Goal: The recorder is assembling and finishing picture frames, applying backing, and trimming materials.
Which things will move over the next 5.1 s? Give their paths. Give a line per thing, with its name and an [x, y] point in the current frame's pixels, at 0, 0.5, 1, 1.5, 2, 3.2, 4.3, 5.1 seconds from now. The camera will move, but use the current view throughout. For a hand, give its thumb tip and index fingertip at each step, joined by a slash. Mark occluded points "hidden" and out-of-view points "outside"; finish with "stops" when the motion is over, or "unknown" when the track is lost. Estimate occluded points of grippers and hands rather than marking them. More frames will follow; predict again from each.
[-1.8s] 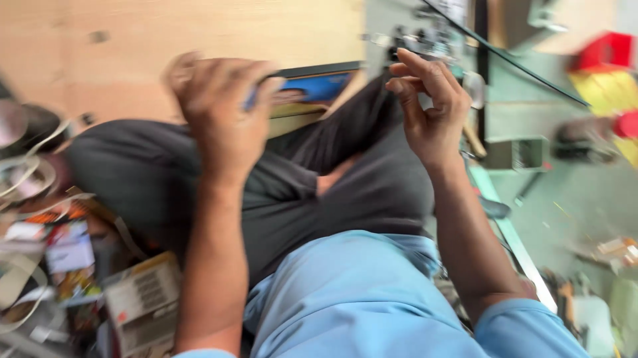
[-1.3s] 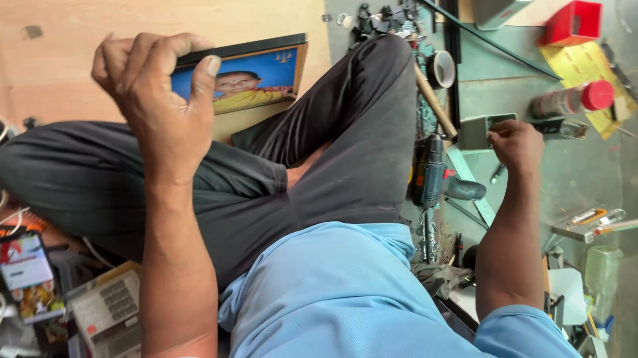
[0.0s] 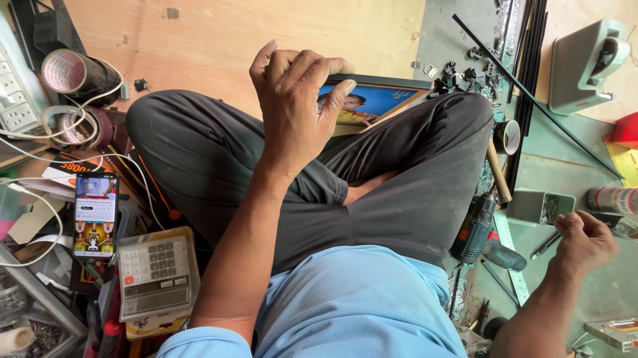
black-framed portrait photo: [361, 102] [360, 101] [358, 99] [358, 101] [349, 101] [315, 100] [363, 111] [362, 97]
wooden-handled hammer: [495, 165] [495, 165] [495, 165] [495, 165] [495, 165] [495, 165] [513, 120] [476, 107]
left hand: [356, 84]/[347, 70] [357, 81]/[348, 69] [359, 89]/[350, 74] [360, 89]/[352, 75] [361, 89]/[357, 78] [286, 94]/[285, 91] [360, 99]/[353, 92] [358, 85]/[351, 80]
right hand: [572, 215]/[573, 212] [555, 172]/[555, 174] [381, 81]/[386, 77] [367, 83]/[370, 84] [360, 88]/[363, 75] [445, 204]/[451, 197] [503, 149]/[513, 133] [502, 159]/[497, 127]

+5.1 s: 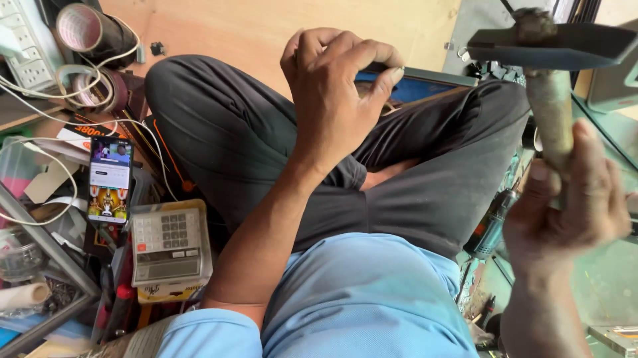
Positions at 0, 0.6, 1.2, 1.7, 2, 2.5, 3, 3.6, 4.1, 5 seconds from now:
black-framed portrait photo: [404, 89] [403, 91] [402, 84] [377, 83] [391, 42] [314, 41] [317, 25] [321, 39] [306, 35] [297, 34]
wooden-handled hammer: [549, 111] [540, 108] outside [526, 188] [521, 204] [521, 204] [521, 204] hidden hidden hidden
black plastic corner clip: hidden hidden hidden hidden hidden hidden [541, 20] [419, 62] [403, 69] [396, 84]
small metal nail: hidden [403, 68] [403, 62] [399, 52] hidden hidden hidden hidden hidden hidden
left hand: [401, 76]/[395, 71] [386, 75]/[390, 62] [395, 79]/[394, 66] [352, 59]/[328, 35] outside/[321, 11] [376, 53]/[386, 55] [387, 36]/[386, 26] [415, 77]/[391, 49] [410, 85]/[384, 60] [389, 83]/[375, 71]
right hand: [553, 168]/[553, 134] [540, 167]/[547, 139] [587, 156]/[599, 142] [520, 194]/[534, 194] [555, 96]/[561, 84] [536, 63]/[540, 58] [556, 14]/[549, 21] [419, 68]/[419, 54] [411, 71]/[406, 47] [366, 71]/[372, 68]

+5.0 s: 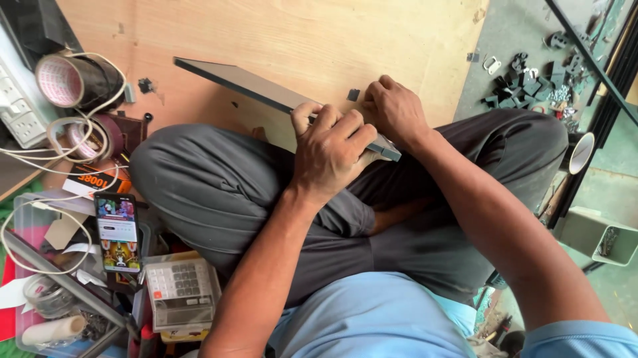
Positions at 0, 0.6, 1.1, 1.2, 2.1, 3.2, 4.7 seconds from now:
black plastic corner clip: [391, 153] [397, 137] [397, 131] [398, 129] [392, 127] [397, 130] [394, 119]
left hand: [383, 147]/[366, 141] [394, 146]/[372, 126] [416, 141]/[374, 119] [415, 138]/[379, 118] [405, 133]/[388, 120] [410, 140]/[386, 122] [401, 132]/[378, 116]
right hand: [366, 103]/[373, 99] [435, 98]/[434, 96] [445, 115]/[445, 114] [442, 122]/[444, 122] [402, 126]/[408, 126] [446, 146]/[448, 139] [494, 223]/[486, 193]

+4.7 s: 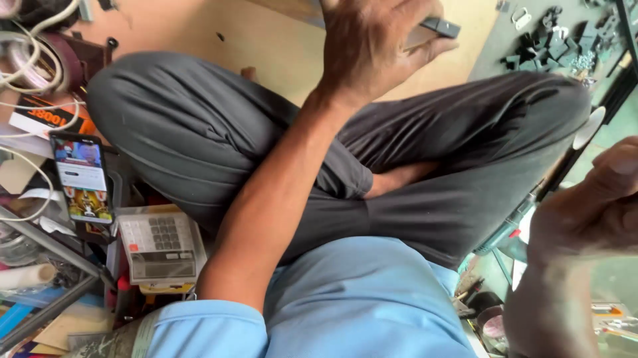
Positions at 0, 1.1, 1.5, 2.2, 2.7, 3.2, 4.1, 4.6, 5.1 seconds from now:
black-framed portrait photo: [319, 10] [460, 3] [477, 33] [397, 38] [431, 53] [413, 99] [403, 103] [483, 103] [430, 106]
black plastic corner clip: [448, 29] hidden hidden hidden hidden [358, 47] hidden hidden hidden
left hand: [452, 47]/[429, 24] outside outside [325, 11]/[333, 38] [371, 30]/[370, 42] [364, 74]/[362, 51] [343, 81]/[354, 58] [352, 86]/[354, 71] [354, 83]/[353, 82]
right hand: [544, 154]/[541, 121] [583, 230]/[584, 226] [590, 188]/[591, 192] [566, 205]/[572, 205] unknown

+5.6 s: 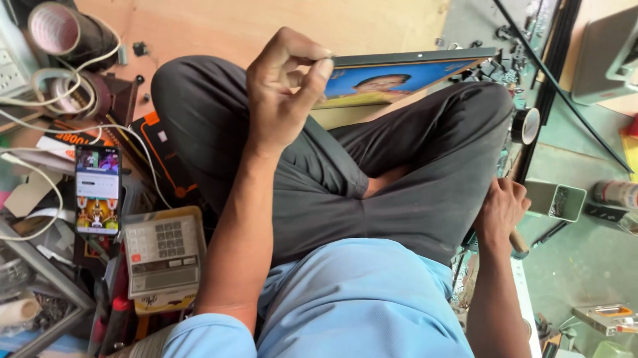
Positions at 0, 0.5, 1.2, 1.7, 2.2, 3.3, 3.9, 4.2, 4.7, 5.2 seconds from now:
black-framed portrait photo: [394, 80] [394, 75] [386, 76] [392, 81] [400, 74] [365, 70] [348, 71] [325, 60] [317, 52] [320, 53]
wooden-handled hammer: [512, 235] [545, 192] [463, 71] [400, 82] hidden hidden hidden hidden hidden hidden
black plastic corner clip: hidden hidden hidden [335, 63] [342, 48] hidden hidden hidden hidden hidden
black plastic corner clip: hidden hidden hidden hidden hidden hidden hidden hidden [487, 48] [424, 61]
left hand: [328, 61]/[326, 63] [326, 58]/[322, 58] [332, 61]/[331, 63] [332, 71]/[333, 54] [339, 68]/[335, 53] [284, 52]/[285, 35] [375, 52]/[368, 40] [389, 75]/[389, 47] [416, 79]/[383, 44] [416, 78]/[395, 41]
right hand: [480, 191]/[486, 180] [560, 156]/[565, 146] [474, 118]/[455, 88] [430, 114]/[428, 78] [597, 143]/[563, 153] [497, 95]/[508, 82] [479, 101]/[480, 88] [490, 93]/[490, 89] [509, 46]/[497, 52] [440, 59]/[430, 65]

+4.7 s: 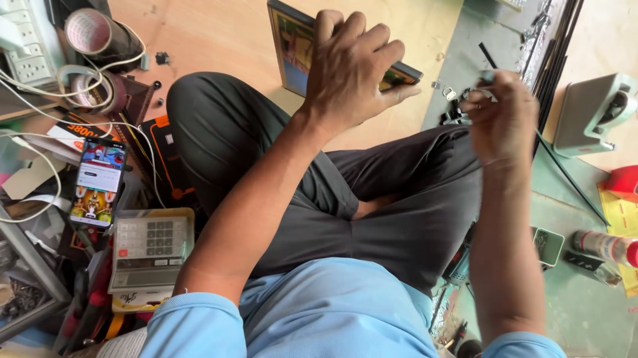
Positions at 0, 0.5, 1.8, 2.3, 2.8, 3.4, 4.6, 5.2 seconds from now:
black-framed portrait photo: [334, 60] [336, 61] [359, 47] [356, 54] [354, 60] [350, 55] [335, 58] [323, 53]
black plastic corner clip: [486, 77] [428, 77] [431, 70] hidden hidden [418, 57] [415, 68] [409, 70]
left hand: [421, 93]/[393, 59] [421, 93]/[404, 57] [423, 77]/[427, 62] unknown
right hand: [506, 77]/[495, 82] [443, 76]/[434, 82] [501, 119]/[494, 118] unknown

